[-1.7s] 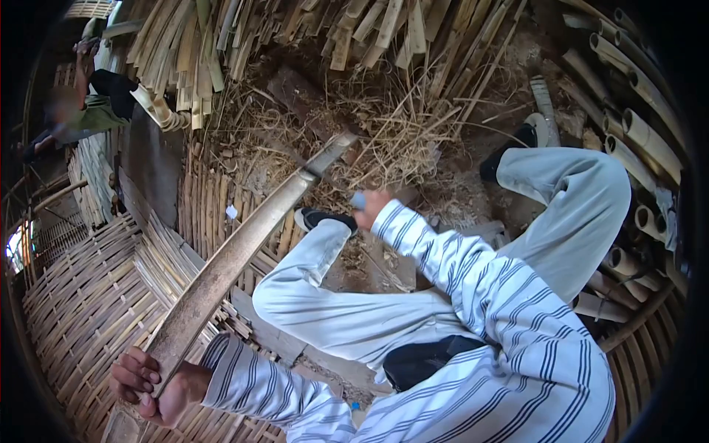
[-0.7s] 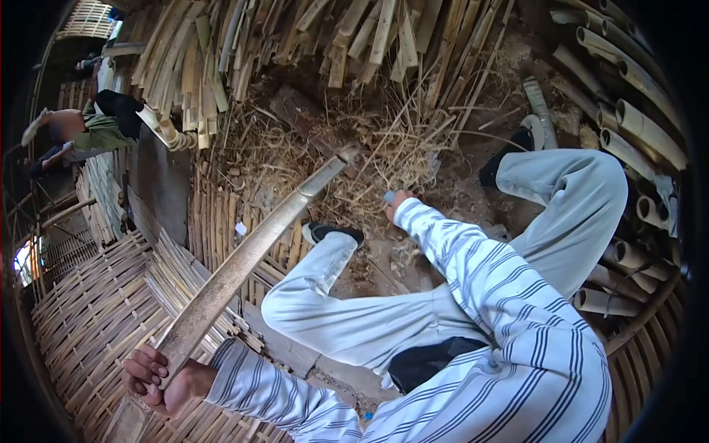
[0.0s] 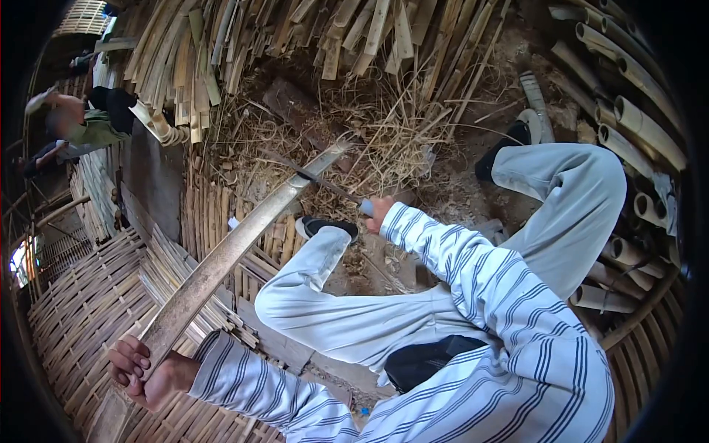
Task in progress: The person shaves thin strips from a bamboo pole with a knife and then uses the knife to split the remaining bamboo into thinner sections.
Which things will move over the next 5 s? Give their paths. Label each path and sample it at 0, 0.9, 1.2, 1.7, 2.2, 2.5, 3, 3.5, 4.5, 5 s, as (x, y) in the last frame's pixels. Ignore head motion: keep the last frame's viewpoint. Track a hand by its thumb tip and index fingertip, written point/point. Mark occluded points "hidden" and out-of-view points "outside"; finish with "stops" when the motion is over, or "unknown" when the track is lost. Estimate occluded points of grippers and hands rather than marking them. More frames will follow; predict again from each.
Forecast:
knife with pale blue handle: (332, 188) (363, 158) (371, 181) (387, 164) (356, 177) (379, 179) (351, 192) (386, 178) (390, 173) (398, 148)
wide split bamboo slat: (229, 253) (229, 248) (234, 239) (235, 291) (249, 333) (243, 328) (236, 314) (232, 346) (235, 359) (211, 353)
left hand: (134, 378)/(131, 377) (127, 361)/(137, 374) (124, 354)/(134, 368) (162, 413)/(157, 409) (173, 436)/(156, 428) (166, 431)/(152, 424) (155, 410)/(140, 404) (167, 431)/(154, 424) (180, 431)/(162, 424) (165, 397)/(158, 404)
right hand: (368, 220)/(372, 207) (380, 192)/(387, 186) (378, 203)/(385, 196) (405, 196)/(417, 184) (376, 212)/(383, 198) (396, 217)/(399, 202) (378, 222)/(384, 206) (417, 207)/(418, 191) (421, 198)/(425, 184) (412, 186)/(421, 181)

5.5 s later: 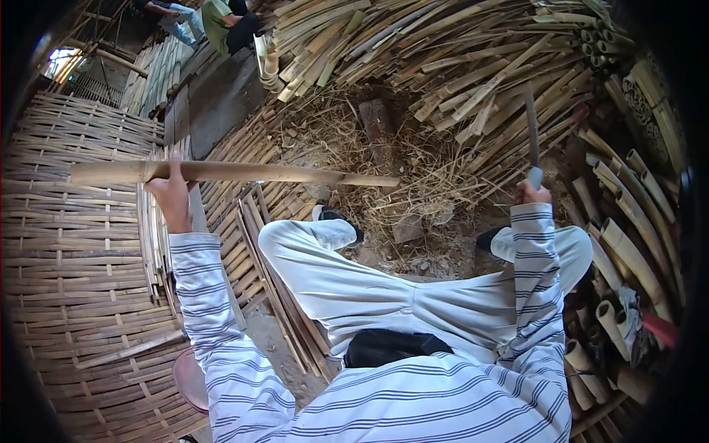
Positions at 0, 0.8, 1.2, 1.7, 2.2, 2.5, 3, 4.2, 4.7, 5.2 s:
knife with pale blue handle: (534, 144) (546, 160) (541, 160) (510, 161) (559, 140) (585, 128) (620, 111) hidden hidden (566, 160)
wide split bamboo slat: (238, 172) (239, 178) (236, 249) (235, 288) (240, 300) (242, 294) (266, 280) (266, 280) (266, 280) hidden
left hand: (176, 153)/(163, 169) (207, 266)/(198, 264) (273, 313)/(271, 322) (274, 329)/(276, 334) (281, 332)/(284, 335) (281, 327)/(284, 329) (239, 297)/(246, 293) (358, 153)/(357, 171) (429, 148)/(427, 171) (453, 147)/(449, 145)
right hand: (521, 181)/(522, 187) (534, 187)/(534, 188) (541, 184)/(540, 182) (462, 165)/(460, 165) (424, 169)/(422, 170) (440, 164)/(439, 166) (572, 107)/(568, 106) (478, 148)/(475, 151) (507, 150)/(504, 154) (569, 141)/(565, 142)

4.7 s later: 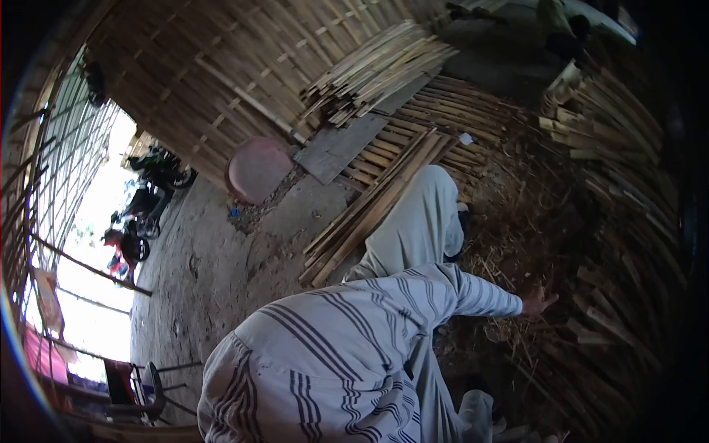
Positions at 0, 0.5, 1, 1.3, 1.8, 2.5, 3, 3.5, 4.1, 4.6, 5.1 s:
knife with pale blue handle: hidden (558, 442) (567, 441) outside (570, 442) (572, 442) (574, 434) (569, 434) (568, 442) outside (575, 441)
long narrow bamboo slat: (627, 346) (627, 346) (627, 346) (627, 346) (628, 357) (620, 362) (600, 347) (588, 341) (602, 346) (604, 334) (612, 334)
left hand: (556, 297)/(534, 303) (561, 321)/(563, 316) (584, 322)/(582, 312) (593, 323)/(595, 305) (585, 328)/(591, 312) (540, 315)/(547, 304) (489, 296)/(496, 285) (473, 293)/(480, 283) (548, 312)/(559, 295) (578, 320)/(587, 309) (585, 315)/(592, 310)
right hand: (566, 379)/(563, 377) (576, 441)/(576, 436) (578, 442)/(575, 442) outside outside outside (585, 435)/(583, 435) (580, 433)/(579, 433) outside/(576, 442) outside outside/(584, 442)

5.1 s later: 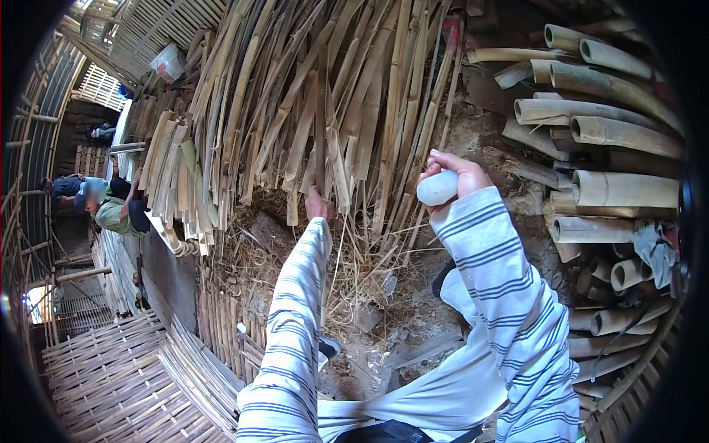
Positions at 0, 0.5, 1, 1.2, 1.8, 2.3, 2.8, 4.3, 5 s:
knife with pale blue handle: (436, 187) (399, 183) (377, 190) (381, 191) (381, 199) (235, 245) hidden hidden outside
long narrow bamboo slat: (320, 161) (239, 219) (144, 425) (156, 437) (162, 436) (122, 427) (116, 434) outside (142, 395)
left hand: (325, 198)/(318, 190) (272, 213)/(271, 210) (191, 326)/(185, 323) (191, 341)/(188, 339) (181, 348)/(178, 344) (150, 348)/(148, 345) (157, 364)/(147, 355) (164, 393)/(156, 386) unknown
right hand: (433, 147)/(434, 155) (397, 149)/(400, 156) (365, 167)/(366, 172) (372, 182)/(368, 174) (383, 188)/(372, 179) (290, 310)/(301, 295) unknown

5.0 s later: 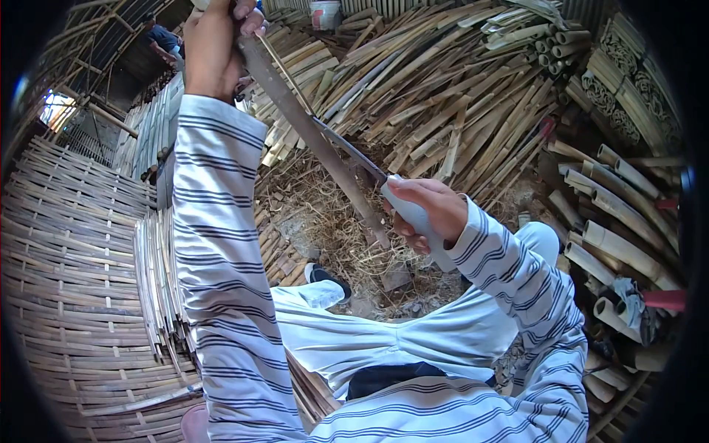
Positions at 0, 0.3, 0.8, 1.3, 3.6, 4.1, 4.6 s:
knife with pale blue handle: (371, 168) (383, 160) (389, 164) (386, 156) (393, 176) (390, 192) (388, 207)
long narrow bamboo slat: (301, 122) (316, 121) (322, 124) (322, 110) (340, 135) (339, 143) (338, 152)
thin bamboo sliver: (284, 73) (302, 67) (310, 66) (311, 59) (370, 97) (361, 110) (348, 128)
right hand: (395, 172)/(399, 216) (400, 175)/(410, 210) (401, 182)/(420, 205) (386, 197)/(405, 196) (398, 204)/(410, 204) unknown

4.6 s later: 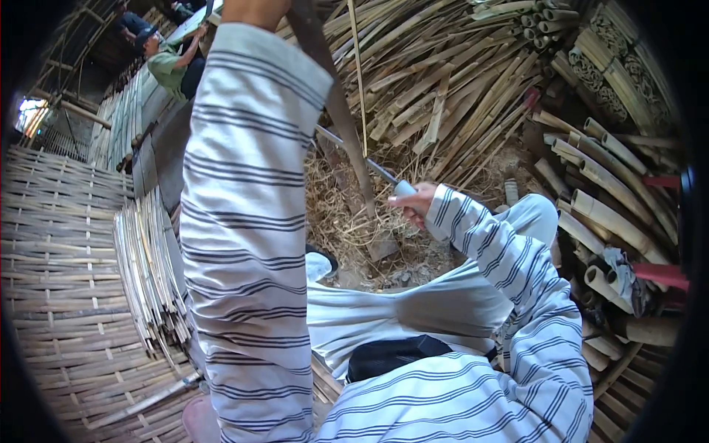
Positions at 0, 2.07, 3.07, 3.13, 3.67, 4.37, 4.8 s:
knife with pale blue handle: (379, 171) hidden (385, 226) (387, 226) (426, 201) (443, 176) (425, 169)
long narrow bamboo slat: (336, 100) hidden hidden hidden (296, 109) (271, 122) (244, 135)
thin bamboo sliver: (358, 61) hidden hidden (492, 143) (520, 183) stops

